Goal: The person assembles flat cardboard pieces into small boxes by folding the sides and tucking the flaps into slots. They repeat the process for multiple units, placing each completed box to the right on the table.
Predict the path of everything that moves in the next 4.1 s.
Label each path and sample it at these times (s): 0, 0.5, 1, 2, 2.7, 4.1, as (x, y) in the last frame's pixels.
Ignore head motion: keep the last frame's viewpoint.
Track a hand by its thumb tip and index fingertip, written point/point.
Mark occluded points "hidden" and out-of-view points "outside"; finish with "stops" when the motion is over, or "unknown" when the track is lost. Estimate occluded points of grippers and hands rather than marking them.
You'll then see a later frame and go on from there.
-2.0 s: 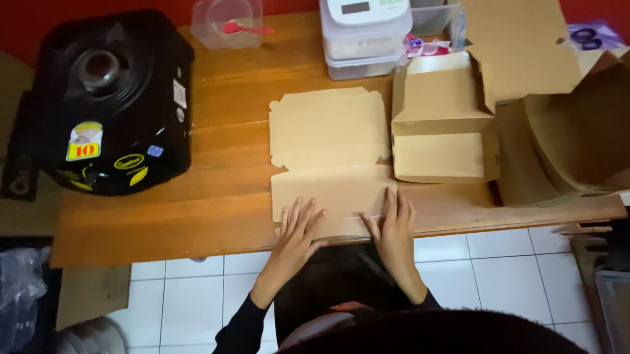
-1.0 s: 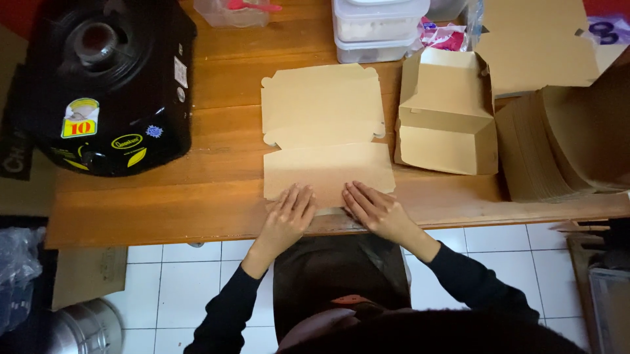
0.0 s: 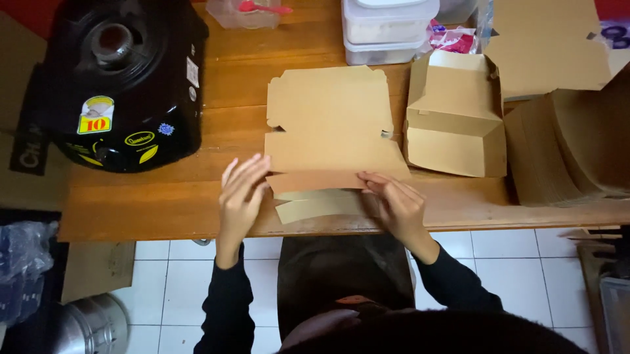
flat brown cardboard box blank: (333, 136) (334, 141) (333, 141) (336, 188) (332, 169) (328, 159)
left hand: (269, 180)/(271, 165) (310, 205)/(320, 198) (316, 190)/(314, 193) (286, 218)/(295, 217) (294, 176)/(285, 171) (287, 178)/(277, 174)
right hand: (362, 186)/(368, 191) (355, 199)/(349, 200) (352, 188)/(351, 187) (381, 238)/(370, 208) (368, 175)/(386, 168) (361, 178)/(378, 184)

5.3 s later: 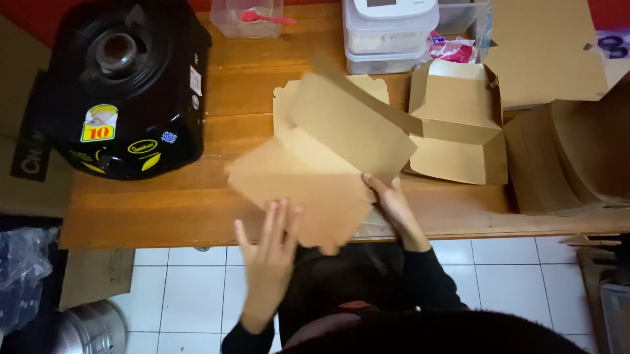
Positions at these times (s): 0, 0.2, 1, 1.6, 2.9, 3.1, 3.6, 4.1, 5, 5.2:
flat brown cardboard box blank: (320, 159) (308, 167) (321, 152) (338, 163) (336, 177) (308, 209) (300, 172) (301, 167) stops
left hand: (287, 234)/(296, 209) (268, 224)/(277, 221) (317, 220)/(316, 214) (293, 234)/(284, 196) (274, 215)/(276, 217) (275, 266)/(274, 277) (340, 218)/(341, 216) (341, 208)/(341, 210) (329, 186)/(327, 163) (330, 224)/(317, 180)
right hand: (366, 174)/(374, 161) (356, 164)/(359, 172) (357, 212)/(360, 210) (380, 224)/(384, 216) (396, 195)/(412, 196) (398, 197)/(401, 187) (371, 222)/(374, 222) (372, 211)/(374, 205) (342, 201)/(354, 173) (348, 198)/(352, 184)

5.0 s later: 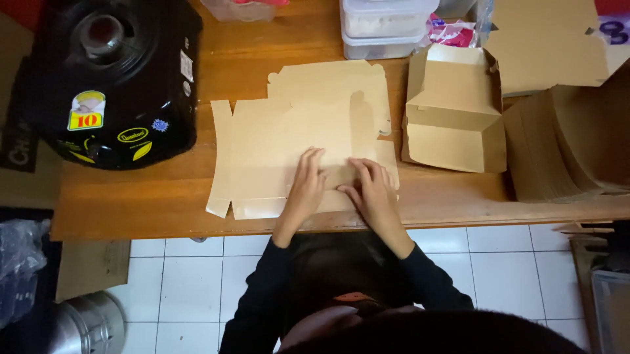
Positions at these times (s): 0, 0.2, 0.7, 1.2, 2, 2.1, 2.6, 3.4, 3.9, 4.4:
flat brown cardboard box blank: (298, 155) (299, 155) (315, 151) (317, 150) (322, 147) (321, 147) (323, 150) (310, 153) (287, 186) (315, 187)
left hand: (326, 174)/(324, 150) (327, 212)/(314, 168) (319, 190)/(321, 176) (314, 196)/(311, 163) (293, 187)/(285, 176) (297, 185)/(288, 167) (248, 224)/(253, 198) (235, 213)/(197, 172) (214, 216)/(217, 221) (287, 261)/(286, 260)
right hand: (339, 189)/(351, 160) (346, 186)/(349, 171) (363, 184)/(371, 178) (367, 186)/(375, 184) (371, 193)/(379, 185) (371, 193)/(380, 185) (374, 190)/(383, 187) (370, 196)/(371, 198) (354, 165)/(362, 135) (454, 213)/(443, 196)

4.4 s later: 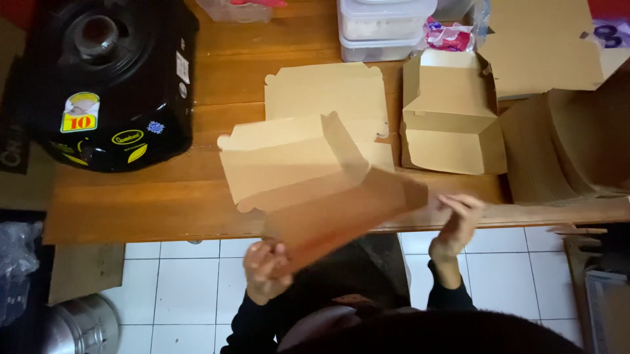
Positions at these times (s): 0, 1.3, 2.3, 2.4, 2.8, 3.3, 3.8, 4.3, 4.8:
flat brown cardboard box blank: (313, 189) (287, 157) (306, 155) (305, 155) (307, 151) (307, 145) (301, 146) (307, 148) (307, 146)
left hand: (285, 263)/(284, 263) (334, 181)/(331, 161) (318, 185)/(300, 162) (317, 186)/(299, 159) (282, 219)/(282, 205) (281, 181)/(265, 167) (251, 227)/(225, 188) (249, 220)/(240, 205) (240, 182)/(228, 186)
right hand: (451, 216)/(441, 199) (356, 184)/(370, 182) (338, 199)/(343, 185) (344, 193)/(340, 187) (352, 184)/(349, 187) (345, 189)/(347, 185) (303, 204)/(306, 193) (286, 194)/(291, 198) (287, 195)/(283, 195)

